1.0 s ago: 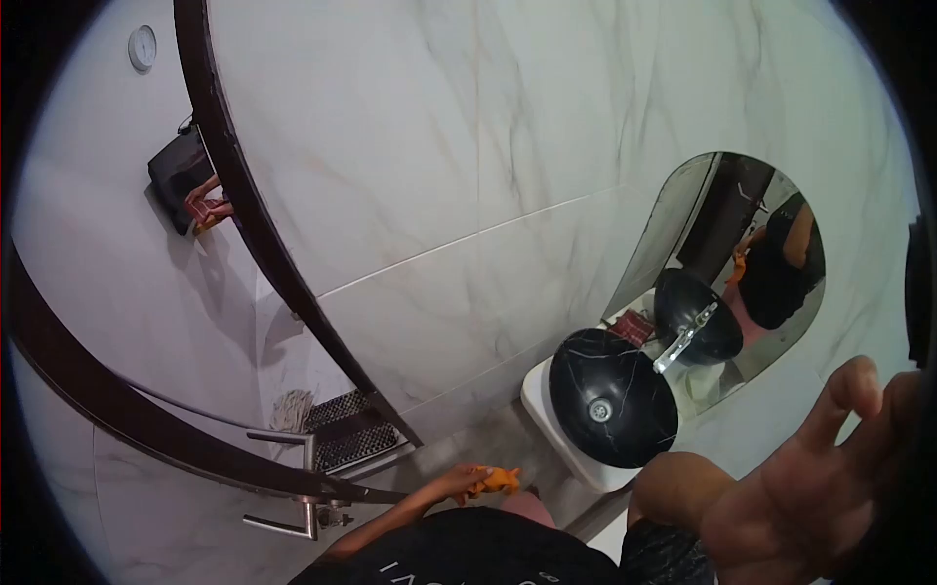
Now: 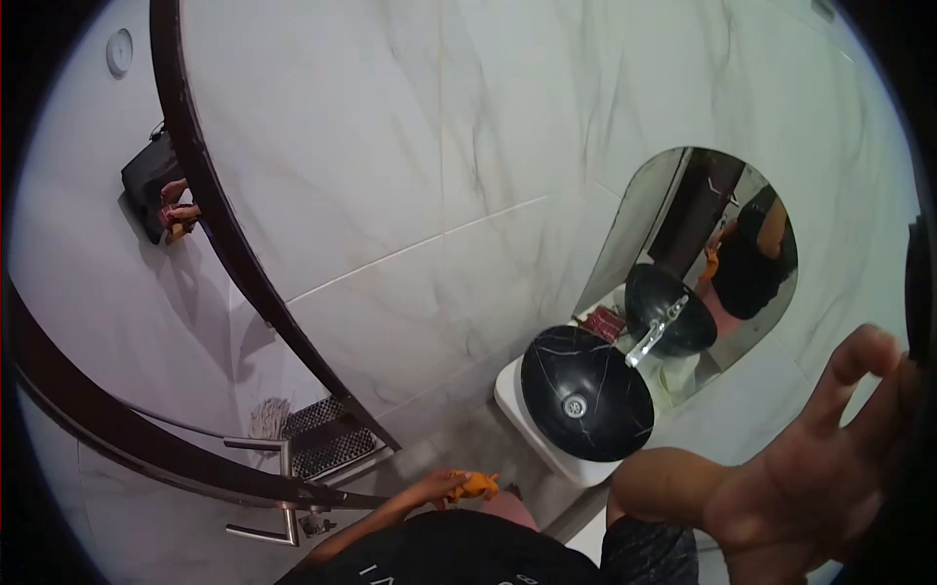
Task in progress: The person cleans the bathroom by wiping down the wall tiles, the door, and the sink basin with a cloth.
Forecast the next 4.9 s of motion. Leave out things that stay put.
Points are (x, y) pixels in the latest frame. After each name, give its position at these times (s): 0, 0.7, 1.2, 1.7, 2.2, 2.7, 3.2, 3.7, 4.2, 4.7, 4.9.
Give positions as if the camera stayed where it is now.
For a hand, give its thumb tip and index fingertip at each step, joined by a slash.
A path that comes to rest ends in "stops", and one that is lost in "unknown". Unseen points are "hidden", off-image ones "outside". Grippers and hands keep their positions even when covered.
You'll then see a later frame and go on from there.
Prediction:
orange cleaning cloth: (473, 486) (511, 459) (540, 435) (568, 404) (587, 425) (571, 421) (598, 376) (578, 416) (614, 400) (584, 409) (615, 382)
left hand: (471, 475)/(471, 483) (508, 447)/(507, 459) (526, 426)/(528, 435) (567, 407)/(569, 405) (551, 415)/(550, 413) (522, 414)/(526, 413) (541, 378)/(544, 373) (568, 440)/(573, 441) (507, 400)/(513, 403) (514, 396)/(519, 399) (524, 400)/(530, 403)
right hand: (743, 560)/(764, 577) (793, 492)/(811, 505) (820, 437)/(850, 437) (587, 409)/(583, 399) (614, 409)/(613, 412) (602, 400)/(600, 402) (636, 381)/(633, 377) (560, 419)/(557, 413) (595, 427)/(596, 412) (563, 434)/(562, 416) (593, 405)/(601, 380)

